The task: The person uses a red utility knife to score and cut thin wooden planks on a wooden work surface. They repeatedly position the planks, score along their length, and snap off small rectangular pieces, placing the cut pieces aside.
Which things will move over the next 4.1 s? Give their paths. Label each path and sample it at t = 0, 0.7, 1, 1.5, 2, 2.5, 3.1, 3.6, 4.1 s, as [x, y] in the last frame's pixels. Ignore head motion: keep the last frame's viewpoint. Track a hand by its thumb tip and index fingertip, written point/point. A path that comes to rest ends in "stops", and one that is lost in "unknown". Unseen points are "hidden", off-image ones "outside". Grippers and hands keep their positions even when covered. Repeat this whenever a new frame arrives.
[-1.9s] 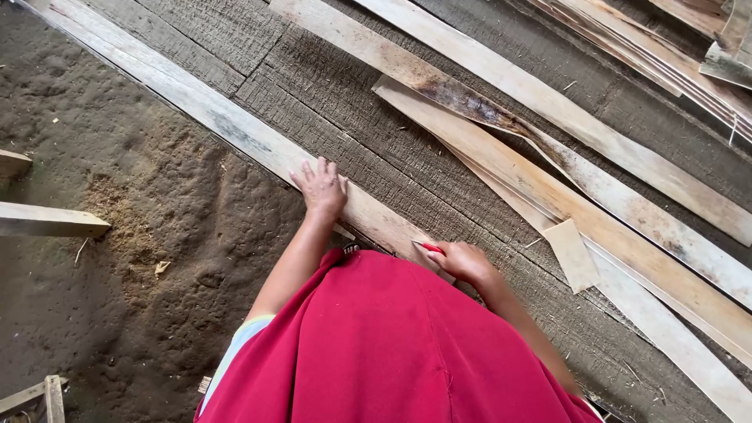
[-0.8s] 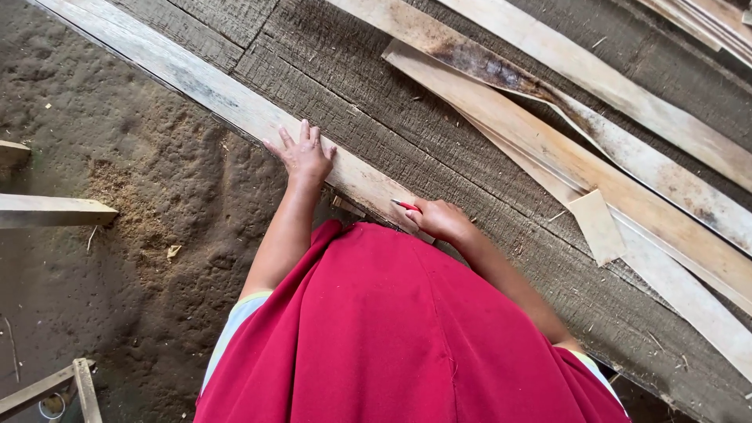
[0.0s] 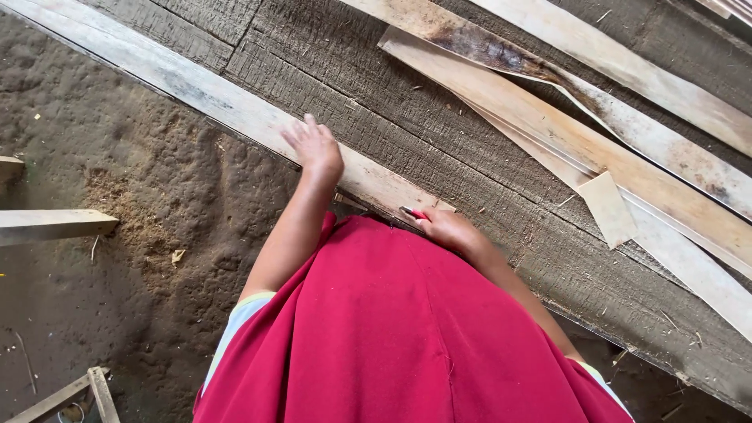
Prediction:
red utility knife: [419, 215] [444, 196] [456, 202] [470, 205] [596, 201] [642, 158] [635, 188] [625, 223] [627, 217]
whitish plank with gray smudge: [223, 100] [227, 103] [231, 105] [247, 126] stops
small rectangular wood piece: [607, 209] [607, 209] [607, 209] [607, 209] [587, 192] [684, 149] stops
orange-tan thin plank: [587, 147] [587, 147] [587, 147] [587, 147] [587, 147] [587, 147] [610, 189] [575, 231] [591, 248]
left hand: [336, 151]/[319, 127] [350, 176]/[335, 141] [350, 173]/[337, 142] [387, 148]/[375, 128] [493, 198]/[494, 172] [540, 211]/[539, 173] [549, 195]/[535, 166] [517, 179]/[524, 184] [543, 206]/[549, 209]
right hand: [416, 221]/[418, 222] [434, 222]/[446, 198] [440, 228]/[454, 212] [462, 215]/[471, 213] [579, 215]/[619, 190] [635, 174]/[637, 158] [625, 202]/[646, 178] [609, 238]/[615, 216] [624, 240]/[619, 232]

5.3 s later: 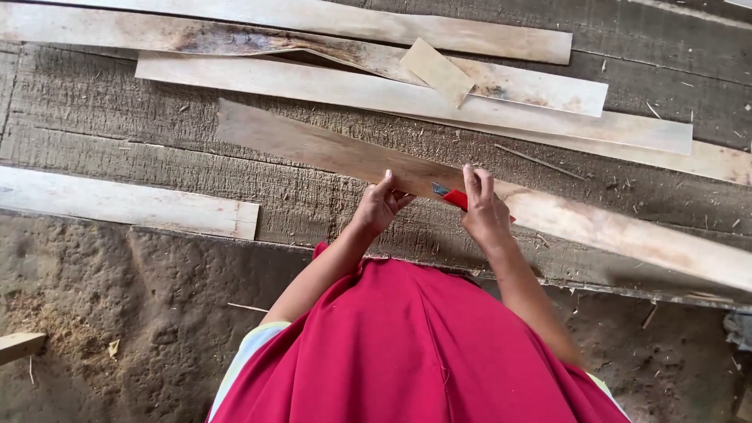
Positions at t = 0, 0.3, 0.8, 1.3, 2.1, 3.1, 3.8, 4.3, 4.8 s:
red utility knife: [458, 200] [487, 202] [454, 195] [466, 135] [434, 145] [382, 217] [370, 218] [395, 216] [371, 210]
small rectangular wood piece: [437, 73] [437, 73] [437, 73] [437, 73] [404, 139] [344, 188] stops
orange-tan thin plank: [493, 197] [525, 202] [540, 208] [595, 222] [559, 214] [519, 212] stops
left hand: [392, 172]/[401, 171] [413, 212]/[416, 218] [319, 174]/[305, 154] [377, 201]/[377, 187] [352, 168]/[355, 153] [344, 215]/[358, 178] [355, 214]/[359, 177] stops
right hand: [466, 213]/[466, 169] [501, 219]/[493, 172] [444, 205]/[454, 186] [459, 143]/[469, 128] [417, 161]/[423, 147] [366, 224]/[383, 203] [348, 227]/[382, 196] [381, 213]/[390, 211] [361, 203]/[369, 204]

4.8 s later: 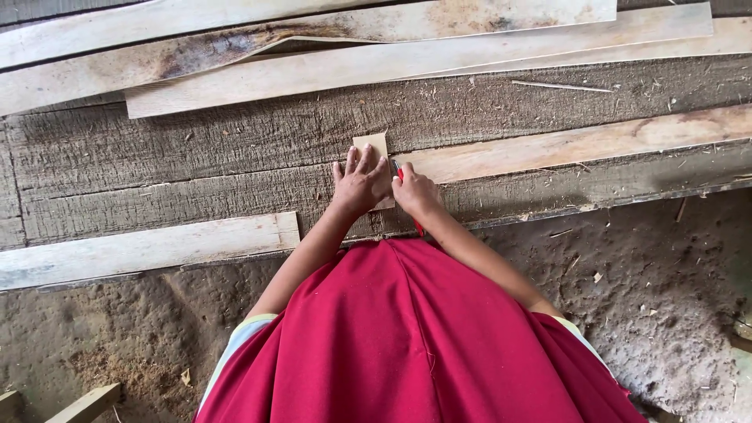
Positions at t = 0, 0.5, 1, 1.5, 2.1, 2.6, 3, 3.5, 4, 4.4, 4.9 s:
red utility knife: [404, 186] [404, 198] [397, 203] [402, 192] [409, 212] [398, 203] [404, 200] [409, 213] [421, 234] [401, 197] [410, 222]
right hand: [393, 181]/[400, 180] [387, 178]/[395, 175] [402, 214]/[404, 212] [396, 172]/[399, 168] [390, 180]/[394, 177] [405, 208]/[405, 208] [386, 174]/[394, 173] [387, 183]/[396, 180] [401, 208]/[403, 204] [388, 177]/[394, 175] [391, 189]/[397, 185]

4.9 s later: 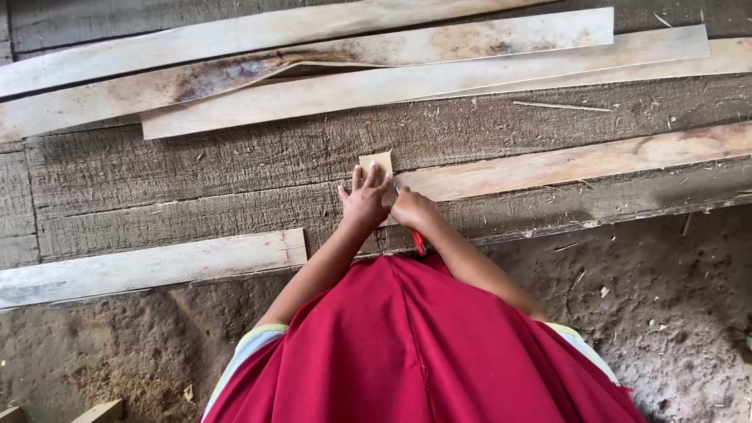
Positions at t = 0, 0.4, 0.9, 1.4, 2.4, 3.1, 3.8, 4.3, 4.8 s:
red utility knife: [416, 237] [407, 220] [408, 213] [406, 213] [405, 220] [445, 129] stops
small rectangular wood piece: [380, 188] [381, 188] [380, 188] [379, 188] [380, 189] [381, 170] [339, 165] stops
left hand: [392, 210]/[390, 178] [393, 212]/[392, 178] [392, 212]/[391, 179] [391, 211]/[391, 179] [392, 213]/[391, 179] [389, 193]/[382, 147] [399, 211]/[392, 185] [380, 200]/[387, 194] [372, 199]/[380, 190]
right hand: [398, 205]/[403, 201] [408, 226]/[413, 228] [396, 193]/[403, 190] [395, 193]/[401, 190] [409, 230]/[409, 229] [425, 177]/[422, 160] [421, 201]/[422, 173] [417, 200]/[414, 176] [394, 197]/[384, 190]

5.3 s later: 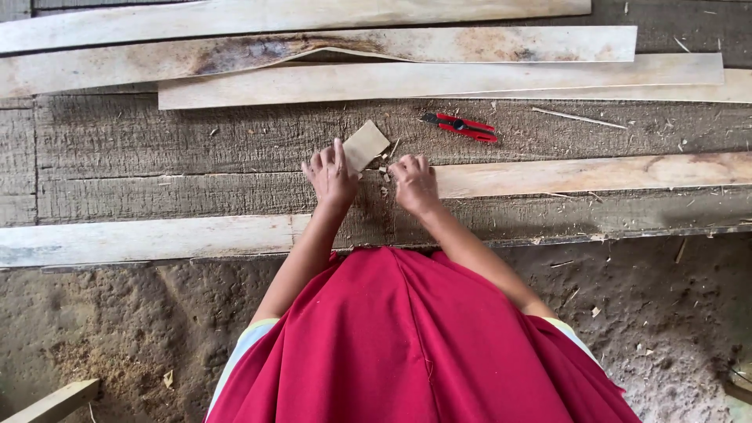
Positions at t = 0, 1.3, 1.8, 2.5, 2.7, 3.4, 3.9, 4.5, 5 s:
red utility knife: [462, 127] [462, 127] [450, 131] [521, 173] [522, 178] [516, 193] [605, 199] [636, 221] [616, 227]
small rectangular wood piece: [358, 149] [387, 142] [408, 158] [462, 137] stops
orange-tan thin plank: [582, 175] [567, 181] [587, 182] [639, 179] [648, 180] [644, 212] [692, 213] [723, 215] [714, 214]
left hand: [352, 176]/[337, 142] [361, 155]/[369, 138] [387, 160]/[398, 146] [491, 200]/[492, 169] [491, 197]/[493, 173] [502, 225]/[516, 193] [547, 216]/[555, 191] [569, 222]/[575, 197] [552, 226]/[558, 205]
right hand: [403, 179]/[393, 172] [408, 177]/[402, 177] [465, 144]/[463, 125] [514, 184]/[524, 177] [516, 188]/[527, 177] [510, 204]/[518, 190] [593, 209]/[600, 198] [622, 221]/[611, 215] [602, 227]/[594, 224]

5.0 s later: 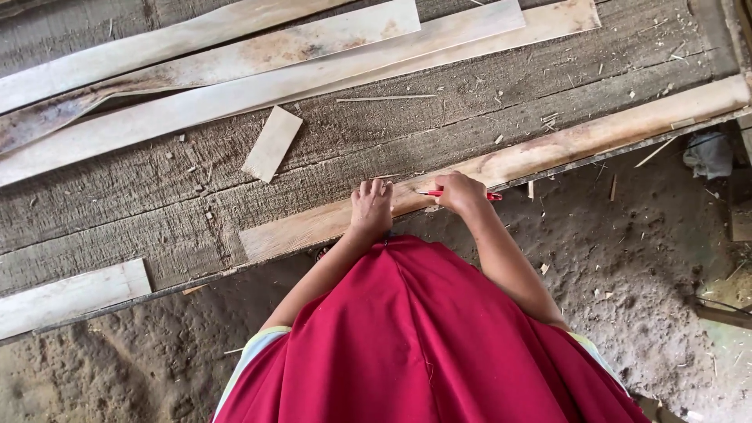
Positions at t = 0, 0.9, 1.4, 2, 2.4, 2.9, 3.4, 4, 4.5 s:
red utility knife: [452, 194] [466, 180] [468, 167] [315, 145] [240, 114] [219, 103] [220, 94] [243, 132] [271, 117]
orange-tan thin plank: [511, 162] [513, 163] [511, 162] [455, 180] stops
pale cream thin plank: [259, 90] [259, 90] [259, 90] [259, 90] [259, 90] [254, 95] [251, 82] [232, 120] [262, 117]
left hand: [390, 209]/[390, 187] [388, 200]/[387, 189] [384, 213]/[385, 189] [276, 213]/[255, 203] [208, 211]/[189, 191] [217, 198]/[195, 189] [213, 194]/[194, 189] [179, 156]/[191, 160] [211, 164]/[217, 163]
right hand: [443, 197]/[438, 196] [443, 180]/[452, 172] [447, 165]/[447, 165] [311, 147]/[297, 136] [235, 121]/[226, 107] [225, 119]/[210, 94] [215, 105]/[220, 105] [242, 151]/[214, 116] [270, 142]/[257, 116]

